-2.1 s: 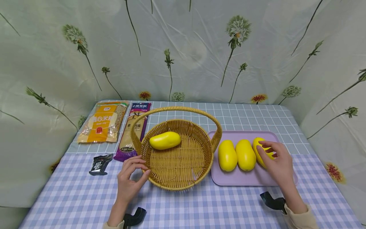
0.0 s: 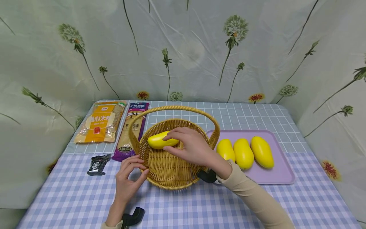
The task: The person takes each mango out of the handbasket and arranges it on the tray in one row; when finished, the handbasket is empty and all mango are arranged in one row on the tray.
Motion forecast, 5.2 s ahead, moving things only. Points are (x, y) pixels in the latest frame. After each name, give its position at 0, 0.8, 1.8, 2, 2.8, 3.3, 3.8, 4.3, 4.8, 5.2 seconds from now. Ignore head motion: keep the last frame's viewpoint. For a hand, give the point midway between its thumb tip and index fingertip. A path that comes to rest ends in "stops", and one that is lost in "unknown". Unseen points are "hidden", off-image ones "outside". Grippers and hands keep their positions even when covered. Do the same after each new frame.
yellow mango: (163, 140) (163, 140) (163, 140) (163, 140) (164, 142) (166, 148) (167, 151) (166, 149) stops
right hand: (163, 145) (158, 139) (159, 140) (158, 140) (159, 142) (160, 147) (160, 150) (159, 147) (160, 143) (163, 143)

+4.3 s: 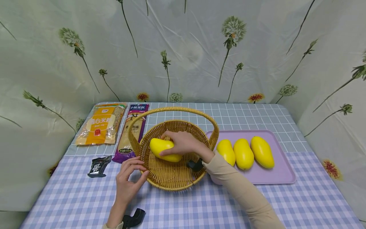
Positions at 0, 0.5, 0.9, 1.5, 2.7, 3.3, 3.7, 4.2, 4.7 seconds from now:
yellow mango: (165, 149) (165, 147) (166, 148) (178, 153) (229, 150) (259, 143) (274, 140) (283, 141) (286, 144)
right hand: (158, 148) (159, 144) (162, 144) (174, 151) (232, 147) (262, 139) (280, 137) (289, 139) (291, 141)

